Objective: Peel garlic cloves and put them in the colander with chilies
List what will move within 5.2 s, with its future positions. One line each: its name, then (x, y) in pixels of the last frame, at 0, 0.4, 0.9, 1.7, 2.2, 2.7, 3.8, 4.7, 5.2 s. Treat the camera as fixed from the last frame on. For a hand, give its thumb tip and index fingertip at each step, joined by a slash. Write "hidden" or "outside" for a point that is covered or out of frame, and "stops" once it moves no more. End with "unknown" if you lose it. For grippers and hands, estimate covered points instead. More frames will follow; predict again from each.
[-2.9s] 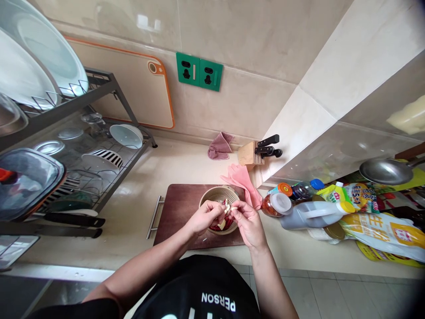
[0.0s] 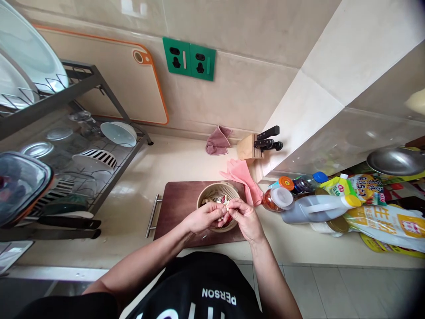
left hand: (230, 208)/(224, 223) (223, 207)/(217, 219) (221, 209)/(217, 221) (197, 208)/(197, 214) (196, 199)/(190, 210) (196, 197)/(191, 210) unknown
right hand: (228, 209)/(227, 208) (223, 207)/(220, 206) (228, 205)/(226, 201) (225, 196)/(223, 200) (220, 199)/(219, 200) (222, 198)/(219, 200) (197, 215)/(191, 215) (222, 198)/(220, 199) (220, 200)/(217, 203)

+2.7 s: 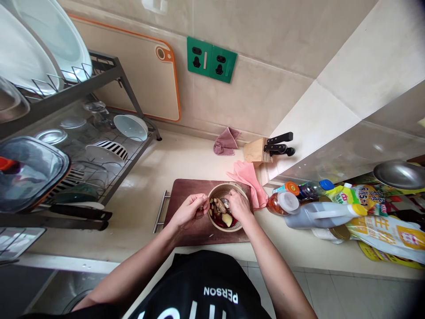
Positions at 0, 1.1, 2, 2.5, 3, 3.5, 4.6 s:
right hand: (229, 199)/(225, 200) (209, 213)/(203, 213) (230, 199)/(227, 199) (227, 200)/(224, 203) (231, 206)/(230, 199) (230, 209)/(225, 209) (225, 210)/(221, 205)

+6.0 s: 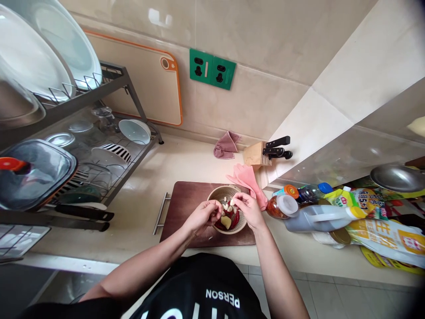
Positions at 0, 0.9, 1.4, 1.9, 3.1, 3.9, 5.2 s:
left hand: (222, 205)/(220, 212) (231, 208)/(229, 213) (235, 210)/(227, 222) (226, 201)/(219, 213) (224, 204)/(219, 215) (230, 207)/(222, 220) (215, 215)/(218, 217)
right hand: (233, 198)/(233, 200) (239, 207)/(238, 203) (235, 212)/(236, 204) (232, 203)/(233, 199) (225, 199)/(224, 198) (231, 210)/(228, 209) (238, 197)/(233, 195)

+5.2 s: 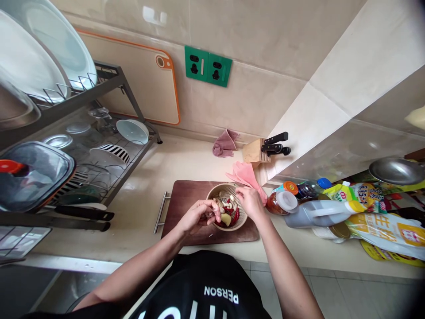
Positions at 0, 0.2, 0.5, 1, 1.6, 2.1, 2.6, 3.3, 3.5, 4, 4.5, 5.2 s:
garlic clove: hidden hidden (224, 205) (228, 209) (226, 209) (224, 209) (235, 197) (226, 204) (226, 205) (223, 205) (229, 203) hidden
left hand: (213, 212)/(217, 215) (211, 214)/(213, 214) (213, 204)/(210, 213) (227, 209)/(223, 217) (229, 210)/(223, 222) (225, 211)/(217, 223) (222, 210)/(222, 220) (224, 208)/(220, 217) (226, 207)/(220, 218) (222, 208)/(216, 218) (219, 208)/(214, 219) (206, 210)/(207, 209)
right hand: (237, 194)/(232, 193) (233, 201)/(229, 203) (228, 202)/(225, 206) (229, 205)/(227, 201) (230, 208)/(224, 207) (228, 208)/(222, 208) (237, 199)/(236, 194) (228, 205)/(225, 205) (229, 205)/(224, 205) (225, 206)/(221, 206) (232, 197)/(232, 197) (224, 197)/(222, 200)

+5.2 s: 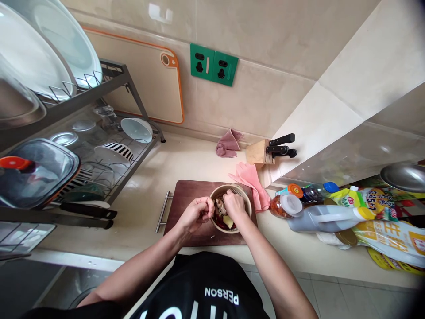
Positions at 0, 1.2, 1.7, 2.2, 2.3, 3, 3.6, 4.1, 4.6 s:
garlic clove: hidden (233, 200) (236, 198) (231, 209) (231, 210) (224, 207) (239, 204) (234, 204) (230, 206)
left hand: (209, 211)/(210, 211) (217, 201)/(215, 213) (222, 207)/(220, 216) (232, 213)/(227, 226) (233, 212)/(225, 226) (222, 209)/(218, 219) (224, 214)/(223, 223) (230, 205)/(228, 216) (231, 206)/(225, 217)
right hand: (227, 198)/(225, 201) (235, 205)/(231, 210) (234, 200)/(234, 202) (235, 211)/(233, 210) (235, 211)/(232, 211) (226, 210)/(226, 207) (240, 205)/(241, 200) (238, 207)/(237, 204) (236, 210)/(232, 208)

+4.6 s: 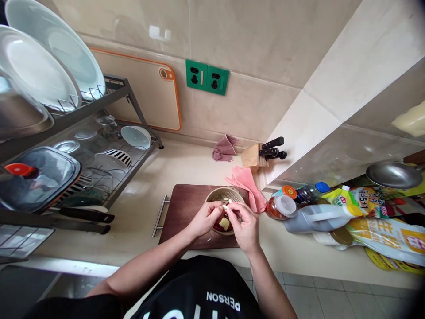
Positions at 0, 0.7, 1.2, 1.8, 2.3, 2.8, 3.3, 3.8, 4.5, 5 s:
right hand: (230, 211)/(226, 208) (225, 211)/(226, 211) (235, 207)/(236, 203) (232, 207)/(231, 204) (229, 208)/(229, 204) (228, 212)/(224, 204) (237, 208)/(236, 202) (235, 207)/(236, 204) (232, 209)/(228, 208) (230, 211)/(225, 209)

